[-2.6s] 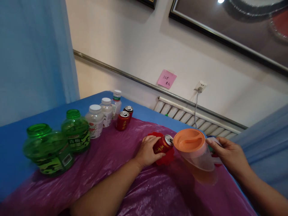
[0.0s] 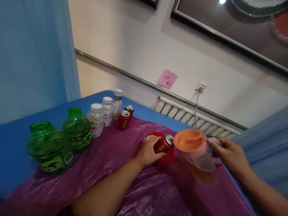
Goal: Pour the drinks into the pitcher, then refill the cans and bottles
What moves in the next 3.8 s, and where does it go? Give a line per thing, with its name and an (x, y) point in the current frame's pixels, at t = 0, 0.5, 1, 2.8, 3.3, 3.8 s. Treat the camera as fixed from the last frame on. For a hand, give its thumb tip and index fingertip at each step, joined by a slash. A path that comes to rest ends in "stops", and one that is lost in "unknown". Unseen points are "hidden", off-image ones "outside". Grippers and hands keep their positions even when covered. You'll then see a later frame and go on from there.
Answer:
clear pitcher with orange lid: (196, 155) (195, 155) (195, 155) (192, 153) (195, 149) (196, 150)
red can with gold lettering: (164, 144) (164, 144) (164, 144) (163, 142) (163, 140) (162, 138)
left hand: (164, 157)/(164, 140) (164, 156)/(163, 140) (164, 156)/(163, 140) (163, 153)/(162, 139) (163, 149)/(161, 137) (162, 146)/(158, 134)
right hand: (207, 140)/(211, 148) (206, 140)/(210, 147) (205, 139)/(210, 147) (207, 138)/(210, 147) (218, 143)/(218, 153) (228, 153)/(222, 155)

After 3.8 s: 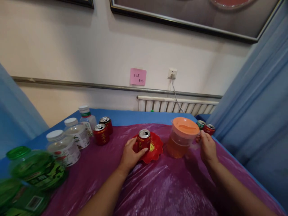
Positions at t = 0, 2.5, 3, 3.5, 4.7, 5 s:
red can with gold lettering: (144, 140) hidden (214, 137) (217, 141) stops
left hand: (146, 148)/(141, 138) (147, 148)/(147, 142) (146, 148)/(146, 142) (144, 150)/(145, 145) (131, 132)/(129, 128) (129, 133)/(126, 131)

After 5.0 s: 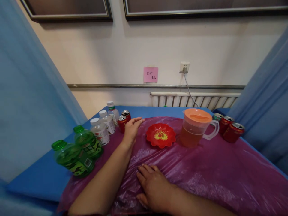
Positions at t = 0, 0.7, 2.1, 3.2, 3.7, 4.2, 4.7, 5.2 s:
clear pitcher with orange lid: (194, 128) (194, 128) (194, 128) (192, 126) (190, 127) (187, 129) (183, 131) (181, 133)
red can with gold lettering: (123, 124) (122, 122) (153, 122) (158, 128) (158, 128) (159, 129) stops
left hand: (143, 119)/(141, 118) (127, 124)/(116, 120) (156, 125)/(149, 118) (159, 132)/(153, 124) (159, 133)/(155, 125) (160, 134)/(155, 125) (161, 135)/(157, 126) (162, 136)/(157, 127)
right hand: (134, 199)/(136, 174) (160, 184)/(152, 174) (211, 149)/(209, 143) (212, 119)/(213, 128) (207, 118)/(211, 128) unknown

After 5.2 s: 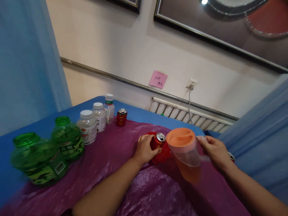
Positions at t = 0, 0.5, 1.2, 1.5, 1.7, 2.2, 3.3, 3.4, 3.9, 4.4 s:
right hand: (197, 136)/(203, 147) (194, 136)/(202, 146) (193, 136)/(200, 145) (192, 136)/(199, 145) (192, 136)/(197, 143) (191, 136)/(196, 143) (191, 136)/(201, 145) stops

